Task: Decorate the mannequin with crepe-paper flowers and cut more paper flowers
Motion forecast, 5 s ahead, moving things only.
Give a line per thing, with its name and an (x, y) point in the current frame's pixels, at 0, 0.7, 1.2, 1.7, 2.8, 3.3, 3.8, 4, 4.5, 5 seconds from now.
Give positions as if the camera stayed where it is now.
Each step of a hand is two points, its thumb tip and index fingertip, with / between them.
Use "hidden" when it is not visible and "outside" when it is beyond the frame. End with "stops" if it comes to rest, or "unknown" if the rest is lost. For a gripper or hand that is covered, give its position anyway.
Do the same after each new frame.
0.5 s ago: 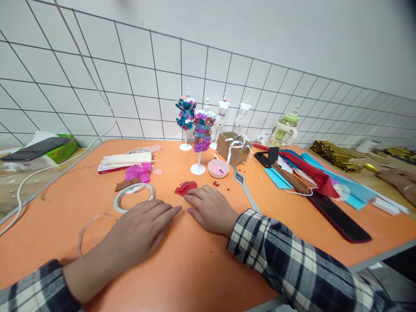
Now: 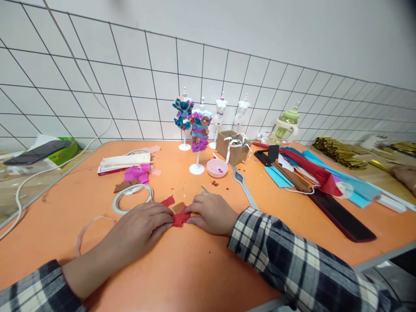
small red crepe-paper piece: (180, 219) (168, 212) (174, 237) (181, 229) (180, 226) (180, 227) (180, 227) (180, 228) (181, 230) (181, 233)
long red crepe-paper strip: (168, 202) (179, 197) (178, 200) stops
brown crepe-paper scrap: (179, 208) (191, 201) (194, 192) (185, 211) stops
left hand: (170, 222)/(175, 224) (156, 218)/(163, 217) (166, 236)/(175, 240) (174, 237)/(182, 235) (177, 234)/(178, 241) (178, 235)/(178, 239) stops
right hand: (187, 218)/(186, 212) (198, 203)/(197, 201) (199, 199)/(199, 200) (192, 216)/(191, 215) (183, 235)/(187, 234) stops

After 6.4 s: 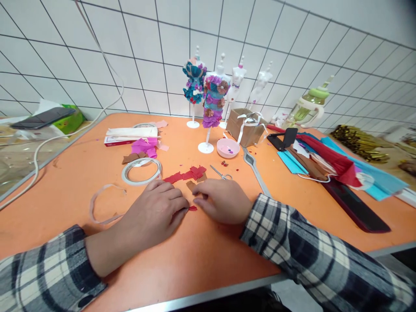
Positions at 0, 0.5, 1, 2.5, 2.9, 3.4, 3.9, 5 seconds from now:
right hand: (197, 198)/(196, 196) (192, 205)/(192, 208) (191, 208)/(191, 206) (191, 205)/(193, 206) stops

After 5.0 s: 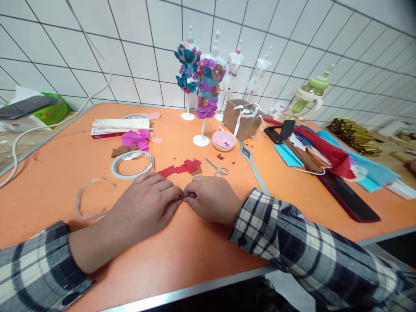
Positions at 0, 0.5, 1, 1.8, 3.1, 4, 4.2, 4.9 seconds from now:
small red crepe-paper piece: (183, 198) (183, 199) (184, 199) (180, 198) (181, 195) (181, 190) (182, 182) (186, 184)
left hand: (179, 198)/(179, 202) (179, 197)/(178, 202) (179, 198)/(181, 199) (172, 196)/(174, 201) (174, 193)/(176, 200) (177, 189)/(176, 196) (179, 183)/(176, 191) (178, 188)/(178, 196)
right hand: (186, 198)/(188, 200) (186, 197)/(188, 199) (186, 196)/(188, 197) (203, 179)/(202, 178) (218, 166)/(221, 169) (213, 168)/(214, 170) (181, 199)/(185, 198) (182, 188)/(185, 194)

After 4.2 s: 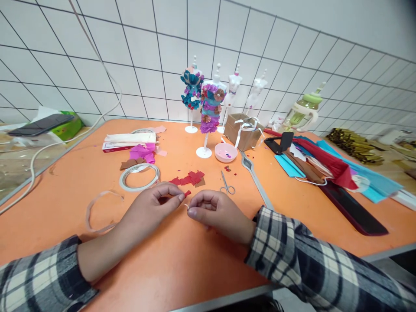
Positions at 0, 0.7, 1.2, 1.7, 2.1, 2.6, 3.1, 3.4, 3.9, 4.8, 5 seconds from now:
small red crepe-paper piece: (187, 194) (191, 196) (191, 199) (186, 219) (190, 236) (191, 233) (187, 217) (190, 201) (187, 198) (190, 238) (192, 238)
left hand: (185, 195)/(181, 202) (184, 200)/(184, 208) (186, 201)/(187, 208) (177, 211)/(183, 221) (180, 227)/(191, 239) (183, 228)/(191, 237) (181, 215)/(182, 222) (182, 202)/(181, 212) (181, 198)/(182, 205) (181, 230)/(189, 242) (182, 231)/(187, 243)
right hand: (187, 212)/(190, 210) (188, 201)/(190, 206) (185, 205)/(191, 206) (184, 231)/(196, 207) (194, 224)/(193, 221) (191, 225)/(189, 228) (194, 216)/(190, 220) (188, 210)/(198, 210) (191, 209)/(186, 207) (189, 233)/(191, 234) (188, 231)/(190, 232)

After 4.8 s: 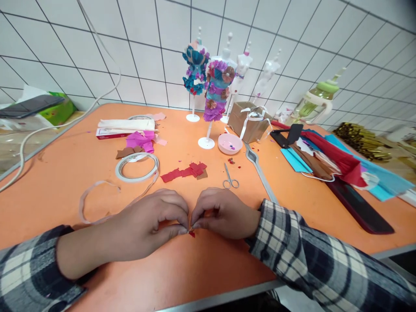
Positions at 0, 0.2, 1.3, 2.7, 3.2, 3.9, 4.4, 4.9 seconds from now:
small red crepe-paper piece: (192, 233) (193, 232) (189, 210) (193, 207) (188, 206) (185, 199) (183, 199) (177, 187)
small metal scissors: (229, 178) (229, 178) (229, 178) (229, 178) (229, 178) (228, 174) (228, 171) (220, 185)
left hand: (182, 225)/(190, 237) (183, 225)/(188, 238) (185, 210)/(184, 216) (189, 205)/(189, 213) (190, 208)/(192, 201) (180, 198)/(182, 205) (172, 196)/(182, 201) (174, 186)/(171, 192)
right hand: (190, 228)/(193, 228) (189, 225)/(191, 226) (195, 206)/(195, 211) (194, 211)/(195, 207) (195, 206)/(197, 206) (232, 181)/(232, 181) (240, 179)/(234, 180) (232, 187)/(225, 186)

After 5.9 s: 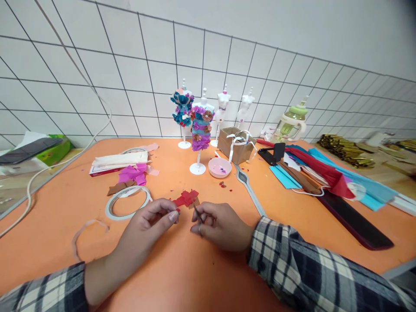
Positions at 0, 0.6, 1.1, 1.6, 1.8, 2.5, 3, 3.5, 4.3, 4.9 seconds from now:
small red crepe-paper piece: (178, 211) (182, 228) (182, 228) (183, 229) (183, 230) (182, 231) (182, 231) (182, 229) (182, 227) (178, 216)
small metal scissors: (198, 217) (192, 234) (191, 238) (192, 238) (192, 237) (194, 240) (195, 241) (196, 240) (196, 237) (209, 212)
left hand: (178, 214)/(175, 219) (184, 230)/(180, 233) (182, 230)/(180, 232) (179, 231)/(181, 234) (179, 231)/(182, 235) (181, 232)/(181, 236) (183, 233)/(181, 237) (183, 231)/(182, 236) (183, 230)/(181, 235) (179, 220)/(179, 219)
right hand: (192, 232)/(194, 223) (189, 262)/(192, 240) (187, 270)/(191, 242) (189, 269)/(193, 242) (189, 270)/(193, 243) (190, 269)/(199, 252) (191, 270)/(195, 252) (193, 267)/(196, 252) (197, 257)/(197, 251) (208, 226)/(210, 215)

